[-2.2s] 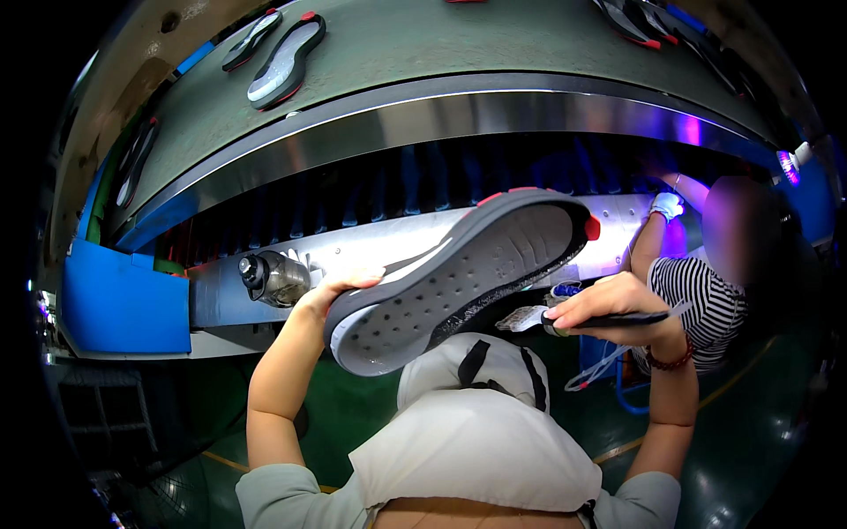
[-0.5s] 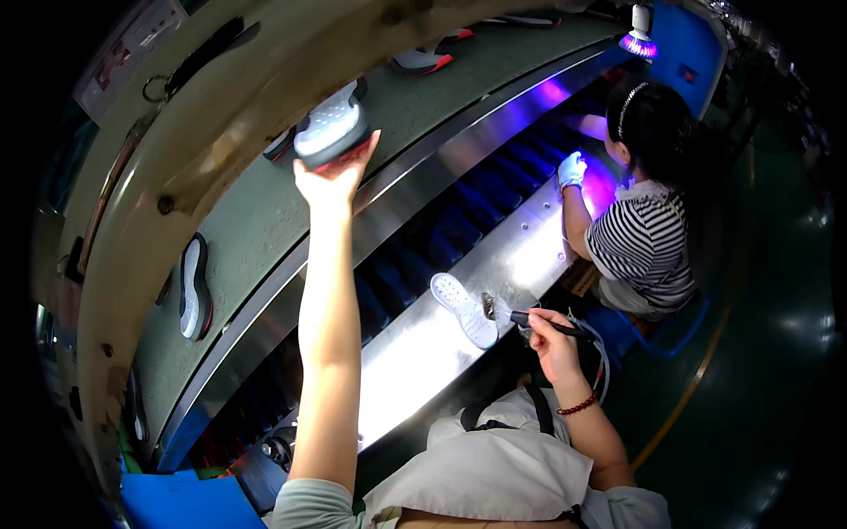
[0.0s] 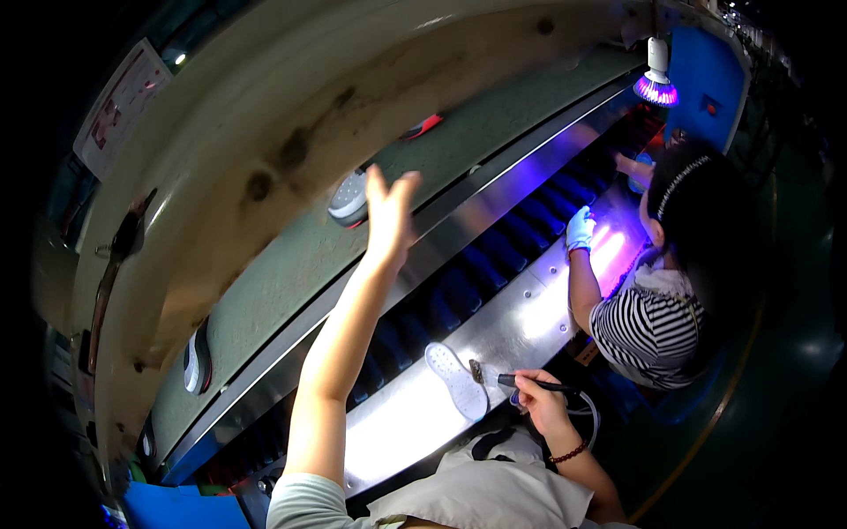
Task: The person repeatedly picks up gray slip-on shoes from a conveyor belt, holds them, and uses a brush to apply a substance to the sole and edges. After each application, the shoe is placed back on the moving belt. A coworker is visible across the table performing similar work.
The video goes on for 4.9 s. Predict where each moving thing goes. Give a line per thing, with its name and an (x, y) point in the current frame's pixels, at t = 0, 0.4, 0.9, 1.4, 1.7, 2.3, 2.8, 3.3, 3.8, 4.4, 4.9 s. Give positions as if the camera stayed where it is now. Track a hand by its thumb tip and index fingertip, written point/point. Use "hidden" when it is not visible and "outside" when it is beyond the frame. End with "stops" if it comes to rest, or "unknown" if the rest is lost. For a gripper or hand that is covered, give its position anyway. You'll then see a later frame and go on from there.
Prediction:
black-handled glue brush with tube: (519, 381) (529, 387) (503, 385) (511, 395) (489, 400) (369, 428) (407, 501) (378, 484) (377, 461) (422, 469) (445, 409)
gray shoe sole with black rim and red tip: (421, 127) (421, 166) (423, 230) (397, 357) (326, 453) (364, 464) (339, 446) (351, 464) (324, 439) (307, 428) (448, 458)
left hand: (415, 169)/(379, 168) (432, 141)/(422, 132) (388, 281)/(379, 268) (369, 435)/(395, 399) (291, 468)/(343, 431) (320, 442)/(367, 424) (301, 441)/(336, 414) (302, 445)/(340, 413) (271, 441)/(312, 398) (251, 436)/(282, 393) (385, 421)/(418, 411)
right hand: (520, 379)/(518, 374) (527, 384)/(525, 382) (503, 384)/(500, 379) (497, 398)/(498, 389) (487, 403)/(486, 393) (369, 430)/(363, 419) (400, 497)/(392, 494) (370, 485)/(358, 478) (379, 475)/(368, 466) (422, 484)/(406, 476) (446, 410)/(440, 405)

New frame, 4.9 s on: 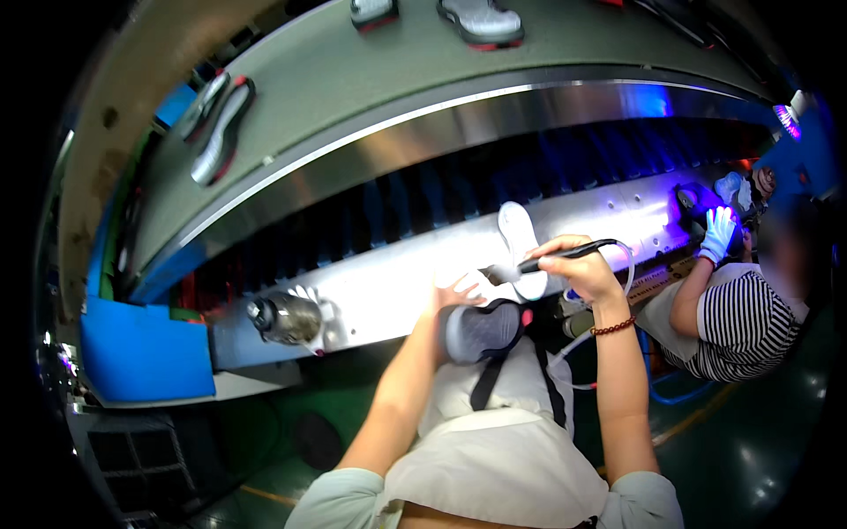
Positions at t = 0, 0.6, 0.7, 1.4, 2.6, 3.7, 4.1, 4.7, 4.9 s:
black-handled glue brush with tube: (545, 261) (552, 271) (553, 272) (566, 293) (489, 356) (477, 378) (471, 354) (521, 339) (515, 357)
gray shoe sole with black rim and red tip: (483, 329) (491, 329) (493, 329) (493, 328) (370, 293) (359, 293) (371, 287) (377, 252) (385, 237)
left hand: (431, 262)/(466, 267) (469, 295)/(487, 302) (478, 302)/(489, 306) (474, 328)/(481, 320) (272, 318)/(355, 267) (301, 312)/(363, 250) (302, 302)/(366, 236) (306, 267)/(374, 211) (311, 250)/(367, 205)
right hand: (548, 261)/(541, 254) (558, 270)/(553, 264) (559, 270)/(553, 265) (573, 292)/(567, 285) (499, 361)/(491, 345) (450, 380)/(442, 371) (440, 374)/(434, 358) (509, 366)/(500, 353) (512, 367)/(501, 355)

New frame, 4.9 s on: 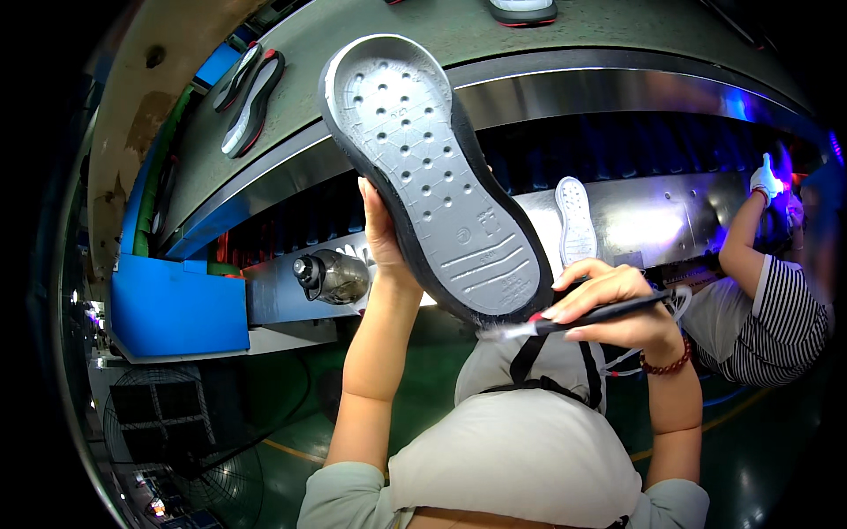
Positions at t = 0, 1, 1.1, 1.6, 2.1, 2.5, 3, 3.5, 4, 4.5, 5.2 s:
black-handled glue brush with tube: (576, 317) (541, 319) (573, 257) (542, 308) (568, 303) (586, 330) (616, 292) (600, 261) (579, 206) (614, 199) (607, 229)
gray shoe sole with black rim and red tip: (437, 179) (473, 138) (477, 140) (503, 128) (548, 186) (550, 266) (534, 267) (515, 251) (550, 262) (541, 246) (513, 201)
left hand: (355, 184)/(418, 147) (388, 214)/(450, 174) (382, 218)/(460, 167) (397, 222)/(450, 178) (424, 208)/(481, 192) (474, 238)/(507, 235) (443, 247)/(486, 234) (472, 216)/(538, 220) (492, 216)/(568, 215) (478, 200)/(566, 204) (434, 182)/(507, 163)
right hand: (571, 330)/(562, 313) (538, 325)/(534, 307) (563, 288)/(561, 267) (531, 321)/(527, 308) (559, 331)/(549, 317) (582, 346)/(568, 340) (603, 316)/(592, 305) (590, 269)/(587, 251) (565, 206)/(566, 191) (595, 220)/(592, 203) (593, 252)/(588, 232)

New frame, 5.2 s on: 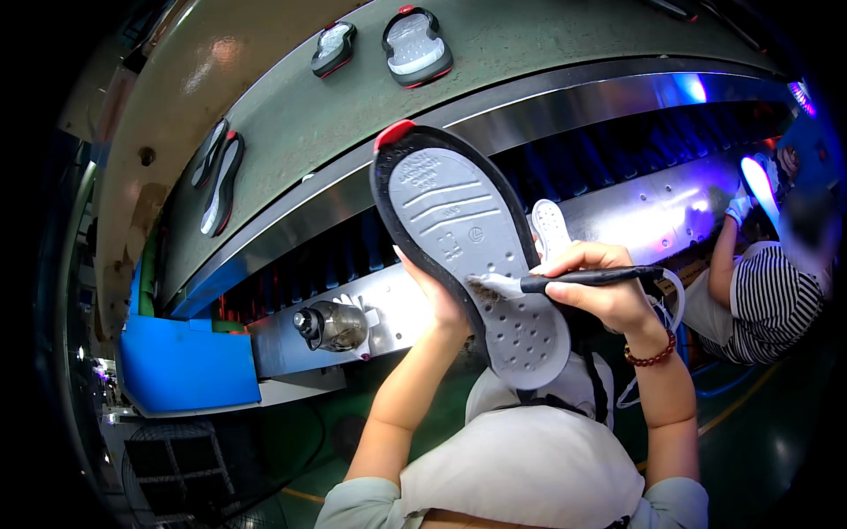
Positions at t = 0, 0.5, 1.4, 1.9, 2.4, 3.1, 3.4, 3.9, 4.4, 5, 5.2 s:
black-handled glue brush with tube: (562, 279) (573, 343) (565, 308) (570, 336) (590, 324) (600, 307) (618, 300) (635, 285) (555, 291) (548, 281) (546, 282)
gray shoe sole with black rim and red tip: (474, 255) (431, 243) (460, 196) (529, 236) (535, 293) (521, 298) (516, 297) (506, 298) (524, 263) (509, 260) (506, 260)
left hand: (393, 252)/(465, 216) (351, 258)/(436, 179) (398, 265)/(471, 214) (471, 258)/(506, 247) (509, 278)/(534, 289) (471, 294)/(491, 292) (457, 297)/(479, 298) (447, 296)/(470, 299) (474, 273)/(508, 272) (466, 269)/(496, 267) (464, 270)/(494, 267)
right hand: (549, 304)/(543, 285) (566, 348)/(559, 329) (570, 322)/(565, 304) (567, 356)/(555, 347) (587, 356)/(574, 352) (605, 329)/(593, 320) (616, 319)/(605, 309) (629, 299)/(617, 292) (546, 312)/(534, 300) (545, 282)/(539, 276) (543, 283)/(537, 275)

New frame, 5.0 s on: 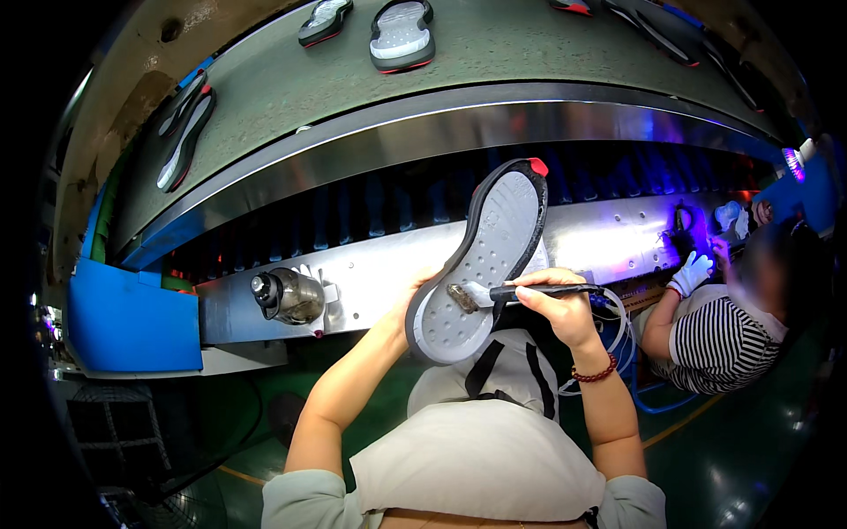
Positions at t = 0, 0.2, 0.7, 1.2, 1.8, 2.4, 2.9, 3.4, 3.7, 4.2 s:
black-handled glue brush with tube: (523, 292) (520, 292) (542, 261) (509, 316) (500, 297) (529, 289) (541, 295) (576, 286) (589, 275) (615, 279)
gray shoe sole with black rim and red tip: (483, 262) (480, 261) (486, 277) (471, 275) (453, 281) (399, 290) (401, 289) (472, 130) (502, 28) hidden
left hand: (438, 264)/(468, 266) (435, 264)/(465, 265) (459, 275)/(488, 279) (448, 272)/(476, 279) (420, 286)/(446, 285) (371, 299)/(401, 295) (352, 307)/(394, 307) (385, 149)/(460, 153) (472, 14)/(511, 28) outside
right hand: (520, 293)/(514, 285) (517, 293)/(512, 284) (528, 265)/(536, 247) (506, 312)/(503, 305) (499, 284)/(497, 292) (559, 282)/(532, 283) (567, 295)/(546, 292) (596, 285)/(577, 281) (610, 276)/(591, 271) (631, 282)/(616, 277)

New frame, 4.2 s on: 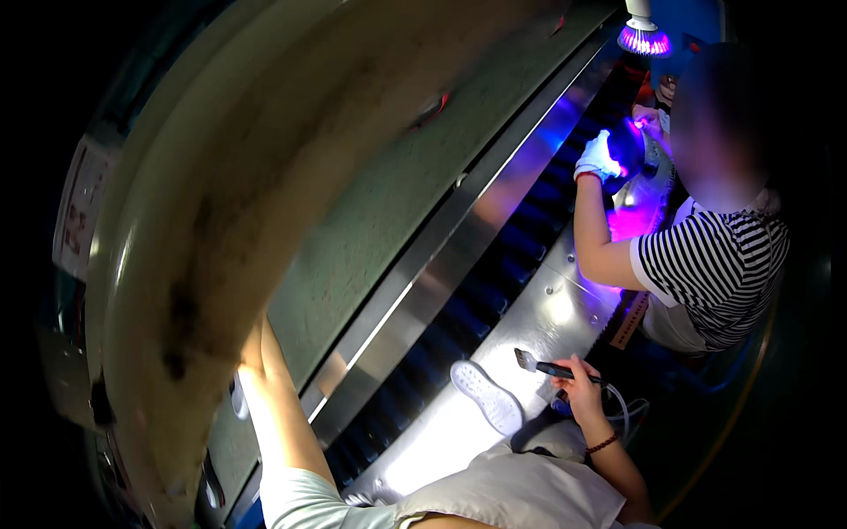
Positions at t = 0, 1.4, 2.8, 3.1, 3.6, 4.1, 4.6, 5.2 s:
black-handled glue brush with tube: (556, 369) (543, 380) (537, 390) (543, 389) (554, 386) (507, 412) (518, 435) (428, 479)
gray shoe sole with black rim and red tip: (430, 110) (430, 110) (377, 168) (392, 160) (414, 132) (327, 362) (374, 440) (408, 484)
left hand: (232, 230)/(258, 226) (286, 183)/(308, 179) (377, 195)/(368, 183) (414, 187)/(408, 180) (444, 149)/(435, 155) (293, 410)/(296, 397) (377, 485)/(390, 455) (350, 480)/(392, 450)
right hand: (574, 356)/(557, 366) (561, 367)/(545, 374) (554, 374)/(536, 381) (560, 375)/(542, 382) (573, 375)/(556, 380) (513, 407)/(503, 404) (516, 436)/(518, 426) (427, 481)/(425, 468)

